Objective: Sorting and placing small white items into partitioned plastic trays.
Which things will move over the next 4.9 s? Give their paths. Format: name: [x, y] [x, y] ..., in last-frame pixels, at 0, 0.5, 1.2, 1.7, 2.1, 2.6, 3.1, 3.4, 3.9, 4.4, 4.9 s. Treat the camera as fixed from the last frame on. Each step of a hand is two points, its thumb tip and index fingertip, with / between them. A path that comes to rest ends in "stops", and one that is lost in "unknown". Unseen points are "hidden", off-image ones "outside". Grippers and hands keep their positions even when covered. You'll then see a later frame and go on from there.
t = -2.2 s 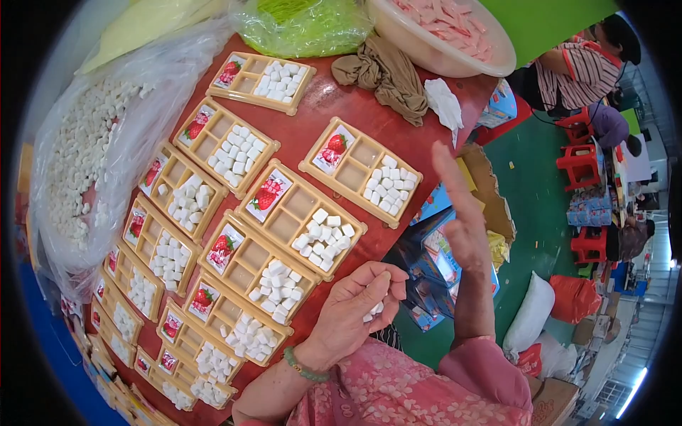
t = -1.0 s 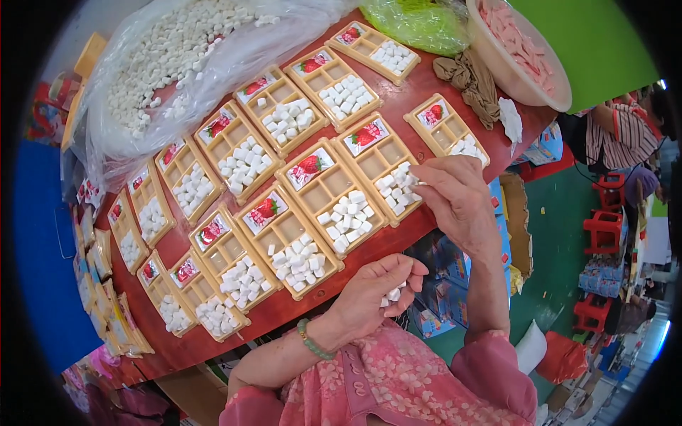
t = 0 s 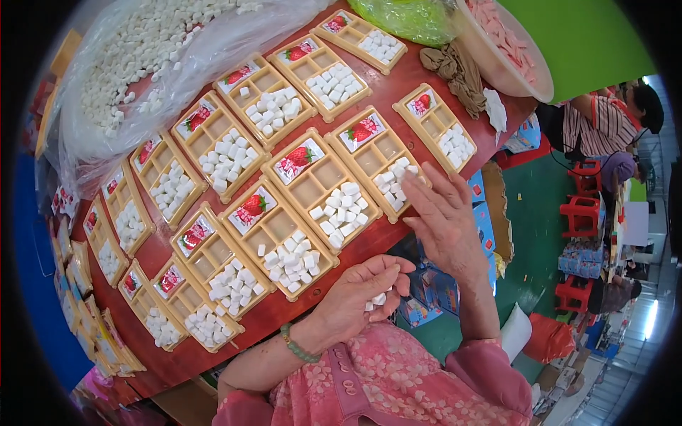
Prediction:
right hand: [409, 218]/[402, 185] [401, 217]/[401, 178] [397, 237]/[396, 197] [389, 231]/[396, 188] [391, 229]/[398, 188] [404, 189]/[390, 170] [411, 195]/[395, 173] [412, 195]/[397, 169] [376, 225]/[384, 172] [379, 237]/[392, 173] [391, 223]/[399, 169]

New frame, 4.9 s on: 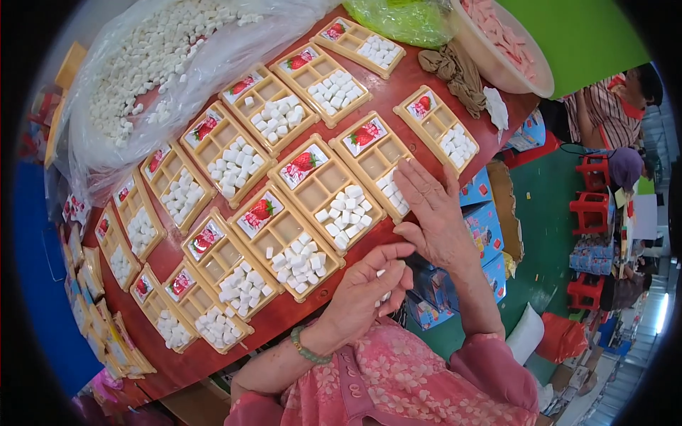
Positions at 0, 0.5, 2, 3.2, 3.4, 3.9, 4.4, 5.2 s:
handful of white candy pieces: [382, 290] [380, 284] [351, 313] [352, 319] [354, 317] [356, 314] stops
left hand: [396, 263]/[412, 253] [390, 257]/[405, 243] [363, 286]/[388, 279] [367, 306]/[388, 307] unknown
right hand: [395, 224]/[401, 171] [396, 221]/[396, 175] [385, 213]/[382, 205] [376, 231]/[370, 222] [372, 230]/[369, 224] [364, 229]/[360, 221] [363, 227]/[359, 220] [365, 215]/[358, 205]

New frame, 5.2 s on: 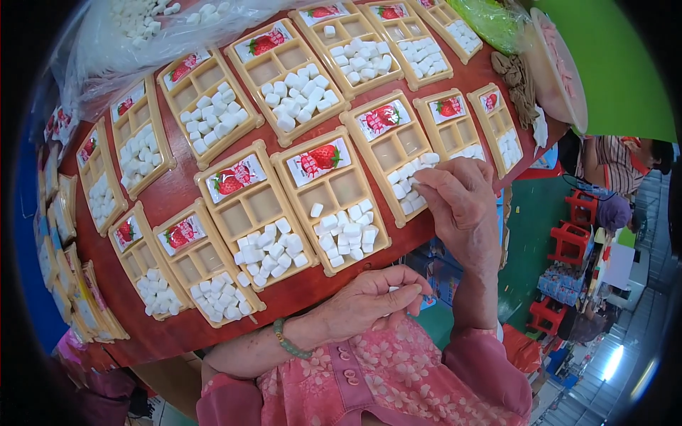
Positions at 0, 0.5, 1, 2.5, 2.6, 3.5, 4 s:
handful of white candy pieces: [393, 291] [394, 291] [396, 293] [392, 291] [391, 291] [379, 278] hidden
left hand: [414, 288]/[427, 293] [416, 290]/[430, 295] [418, 293]/[431, 295] [409, 292]/[424, 294] [409, 291]/[424, 294] [398, 271]/[399, 228] unknown
right hand: [424, 189]/[424, 177] [427, 189]/[428, 175] [438, 190]/[440, 182] [419, 225]/[417, 209] [417, 225]/[415, 209] [432, 205]/[429, 192] [428, 208]/[423, 192]

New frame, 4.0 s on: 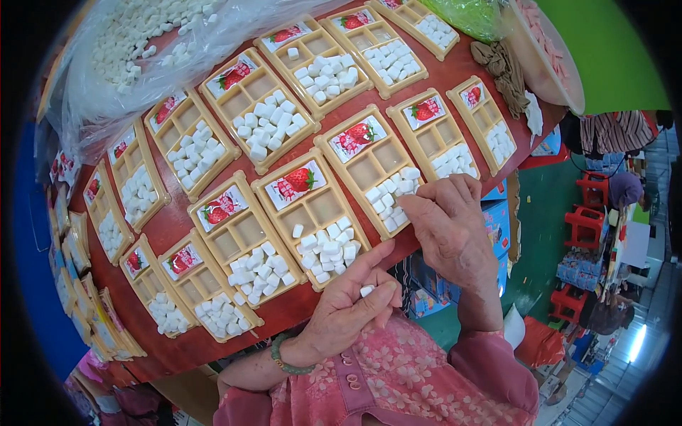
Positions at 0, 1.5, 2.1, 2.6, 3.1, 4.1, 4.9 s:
right hand: [415, 217]/[406, 202] [408, 207]/[407, 195] [420, 216]/[410, 201] [383, 264]/[392, 195] [379, 265]/[384, 198] [385, 261]/[385, 211] [406, 258]/[430, 197]

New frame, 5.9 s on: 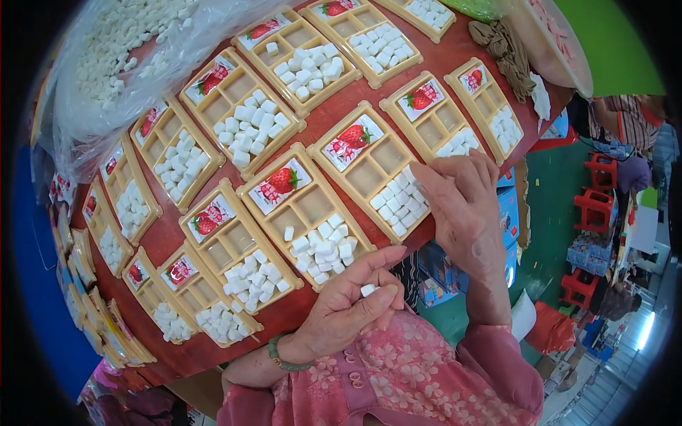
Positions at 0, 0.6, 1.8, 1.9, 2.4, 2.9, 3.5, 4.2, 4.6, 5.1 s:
handful of white candy pieces: [369, 291] [369, 291] [369, 291] [369, 291] [373, 304] [378, 325] [382, 306] hidden hidden hidden
small white candy piece: hidden [443, 178] [425, 194] [426, 196] [434, 202] [432, 263] [441, 205] [433, 201] [422, 203] [416, 195]
left hand: [387, 292]/[400, 248] [387, 292]/[399, 247] [386, 289]/[402, 248] [386, 290]/[401, 248] [390, 299]/[410, 273] [394, 294]/[416, 285] [410, 299]/[419, 285] [393, 260]/[414, 221] [390, 267]/[405, 219] [396, 251]/[408, 206]
right hand: [429, 193]/[417, 170] [443, 192]/[452, 176] [430, 198]/[431, 189] [435, 199]/[433, 191] [441, 209]/[443, 202] [440, 266]/[443, 260] [448, 208]/[442, 187] [444, 203]/[446, 196] [432, 201]/[434, 196] [426, 199]/[430, 195]

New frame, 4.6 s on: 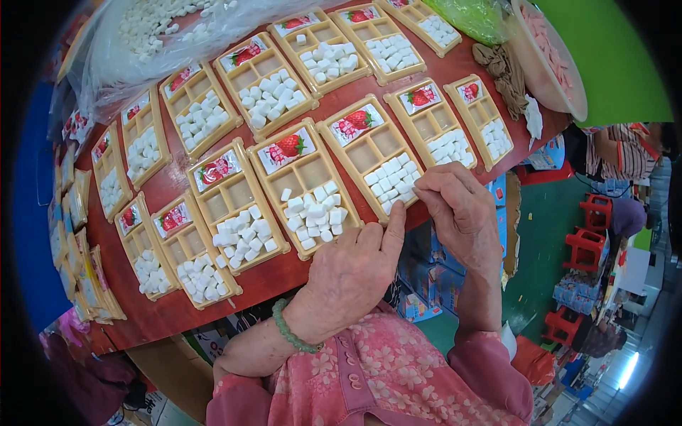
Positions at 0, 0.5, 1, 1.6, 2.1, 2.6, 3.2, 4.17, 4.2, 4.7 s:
left hand: [378, 250]/[398, 203] [386, 235]/[401, 194] [382, 237]/[397, 192] [385, 237]/[395, 195] [384, 239]/[396, 193] [382, 242]/[397, 194] [386, 245]/[400, 200] [373, 289]/[377, 257] [374, 290]/[377, 257] [378, 297]/[383, 268]
right hand: [424, 191]/[426, 184] [418, 189]/[423, 183] [414, 190]/[419, 185] [409, 186]/[416, 183] [411, 187]/[414, 181] [416, 196]/[412, 182] [421, 205]/[416, 171] [382, 244]/[394, 173] [380, 245]/[391, 174] [378, 251]/[383, 183]

